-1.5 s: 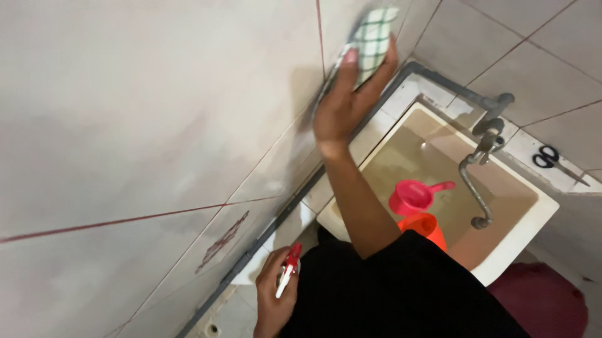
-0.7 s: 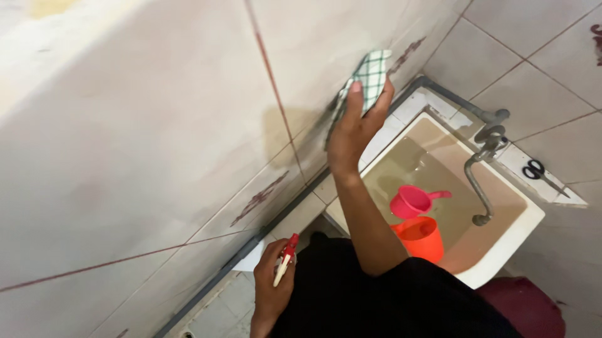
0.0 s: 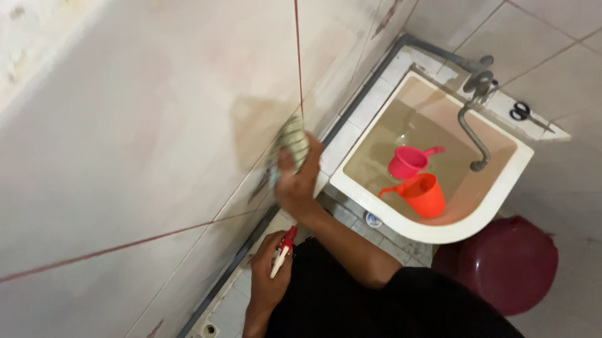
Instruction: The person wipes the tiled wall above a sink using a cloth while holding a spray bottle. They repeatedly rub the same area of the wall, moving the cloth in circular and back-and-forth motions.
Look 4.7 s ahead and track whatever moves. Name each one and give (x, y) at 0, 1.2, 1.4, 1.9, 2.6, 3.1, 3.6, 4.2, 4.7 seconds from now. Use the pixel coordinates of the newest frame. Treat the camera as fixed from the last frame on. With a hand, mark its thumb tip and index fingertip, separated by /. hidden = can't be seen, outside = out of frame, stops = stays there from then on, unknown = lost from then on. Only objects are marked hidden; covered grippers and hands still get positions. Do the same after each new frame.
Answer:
green and white checkered cloth: (293, 144) (287, 180) (297, 185) (289, 196) (279, 210) (290, 201) (293, 184) (283, 161) (268, 156)
spray bottle with red nozzle: (283, 251) (275, 289) (275, 289) (268, 292) (263, 292) (260, 288) (261, 281) (265, 264) (272, 250)
left hand: (288, 249)/(286, 232) (280, 286)/(278, 268) (281, 289)/(279, 272) (273, 292)/(271, 273) (268, 292)/(265, 273) (265, 287)/(260, 269) (265, 279)/(263, 261) (269, 263)/(265, 245) (276, 251)/(272, 235)
right hand: (287, 149)/(296, 135) (287, 174)/(287, 180) (294, 174)/(295, 179) (287, 184)/(287, 189) (275, 202)/(275, 210) (287, 194)/(291, 189) (294, 175)/(294, 171) (284, 156)/(283, 155) (268, 154)/(267, 154)

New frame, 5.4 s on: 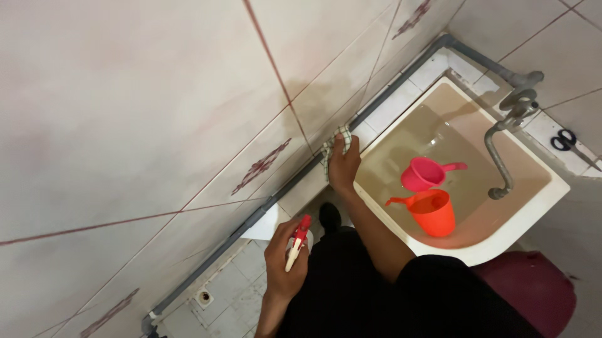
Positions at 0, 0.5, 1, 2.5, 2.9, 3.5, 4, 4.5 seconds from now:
green and white checkered cloth: (340, 143) (349, 133) (353, 143) (316, 99) (323, 43) (338, 101) (330, 128) (312, 117)
spray bottle with red nozzle: (299, 241) (296, 210) (295, 199) (286, 228) (289, 228) (289, 222) stops
left hand: (303, 241)/(301, 221) (299, 207)/(294, 190) (297, 198)/(293, 183) (286, 224)/(281, 209) (290, 226)/(284, 211) (289, 219)/(285, 204) stops
right hand: (340, 134)/(341, 141) (352, 125)/(350, 131) (356, 135)/(353, 141) (311, 94)/(337, 90) (321, 52)/(356, 42) (332, 93)/(339, 97) (329, 121)/(336, 131) (314, 116)/(323, 108)

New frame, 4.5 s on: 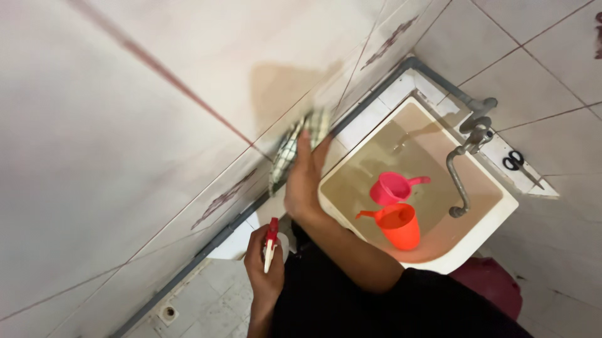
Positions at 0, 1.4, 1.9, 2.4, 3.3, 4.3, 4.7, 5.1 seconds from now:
green and white checkered cloth: (301, 139) (320, 156) (323, 136) (306, 177) (322, 177) (230, 247) (310, 174) (211, 244)
spray bottle with red nozzle: (273, 244) (249, 262) (245, 263) (239, 288) (237, 295) (227, 300) (218, 301) (200, 304)
left hand: (276, 240)/(270, 225) (254, 262)/(253, 242) (250, 265)/(250, 245) (246, 286)/(244, 266) (241, 296)/(242, 275) (234, 296)/(232, 277) (223, 301)/(219, 282) (205, 303)/(201, 285)
right hand: (303, 139)/(312, 129) (321, 151)/(325, 154) (310, 141)/(336, 131) (299, 171)/(305, 169) (305, 182)/(322, 174) (230, 242)/(270, 214) (289, 184)/(319, 178) (207, 245)/(210, 238)

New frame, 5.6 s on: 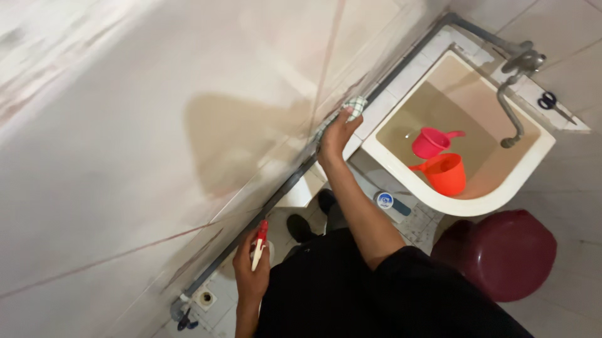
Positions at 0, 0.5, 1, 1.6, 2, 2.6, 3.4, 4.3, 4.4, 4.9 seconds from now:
green and white checkered cloth: (351, 109) (334, 106) (330, 85) (348, 101) (372, 73) (368, 55) (353, 58) (369, 32) outside (389, 28)
spray bottle with red nozzle: (261, 245) (289, 231) (293, 223) (313, 206) (337, 162) (321, 166) (308, 168) (318, 185) (319, 180) (316, 172)
left hand: (265, 245)/(258, 228) (292, 232)/(290, 215) (298, 224)/(295, 209) (316, 204)/(311, 189) (339, 164)/(336, 143) (323, 164)/(319, 151) (309, 169)/(306, 156) (318, 183)/(312, 167) (320, 179)/(316, 164) (319, 170)/(313, 156)
right hand: (346, 109)/(355, 108) (327, 113)/(339, 104) (320, 100)/(344, 80) (345, 102)/(356, 96) (368, 70)/(373, 68) (366, 53)/(365, 53) (338, 62)/(356, 60) (367, 21)/(380, 23) outside (388, 5)/(404, 12)

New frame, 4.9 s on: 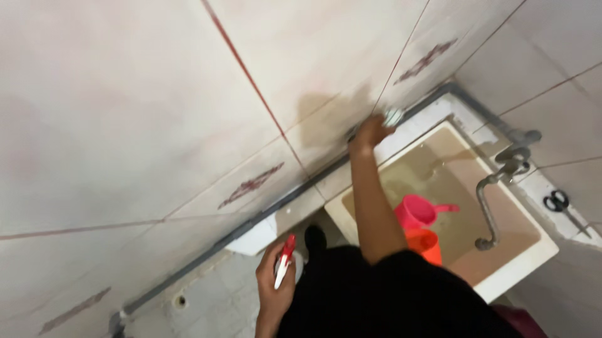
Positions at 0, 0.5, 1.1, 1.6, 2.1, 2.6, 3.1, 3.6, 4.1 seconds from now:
green and white checkered cloth: (389, 118) (350, 85) (252, 189) (365, 129) (371, 133) (369, 145) (266, 213) (284, 208) (333, 199)
spray bottle with red nozzle: (286, 261) (297, 253) (286, 259) (271, 270) (242, 291) (254, 291) (242, 301) (235, 317) outside
left hand: (290, 259)/(287, 243) (300, 253)/(297, 233) (292, 256)/(290, 237) (275, 268)/(269, 251) (246, 288)/(235, 273) (254, 291)/(248, 274) (242, 297)/(237, 280) (237, 316)/(233, 298) outside
right hand: (390, 100)/(406, 106) (335, 97)/(369, 82) (259, 187)/(271, 178) (352, 132)/(381, 132) (367, 129)/(390, 130) (363, 144)/(385, 140) (271, 203)/(289, 193) (274, 216)/(289, 211) (333, 195)/(340, 199)

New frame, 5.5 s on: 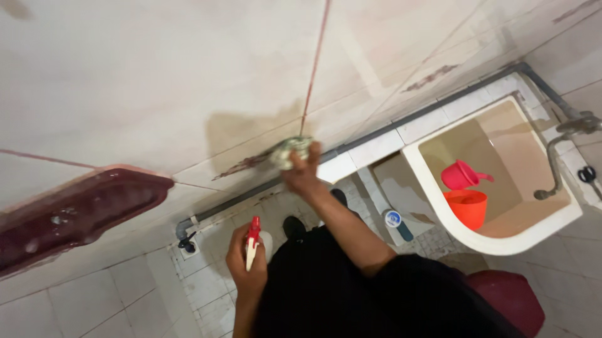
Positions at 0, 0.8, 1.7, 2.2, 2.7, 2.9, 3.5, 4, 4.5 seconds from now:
green and white checkered cloth: (291, 151) (359, 132) (501, 32) (449, 77) outside (504, 37) outside outside (456, 61)
spray bottle with red nozzle: (256, 243) (263, 225) (296, 182) (320, 166) (345, 161) (339, 158) (360, 139) (380, 128) (383, 125)
left hand: (257, 241)/(254, 225) (265, 221)/(261, 206) (299, 182)/(295, 165) (324, 167)/(324, 151) (347, 160)/(344, 146) (342, 158)/(338, 144) (362, 138)/(360, 124) (381, 128)/(383, 110) (383, 127)/(386, 107)
right hand: (282, 155)/(294, 152) (358, 125)/(372, 133) (483, 36)/(507, 51) (448, 68)/(455, 85) outside/(541, 6) (488, 36)/(500, 52) outside outside (453, 54)/(458, 71)

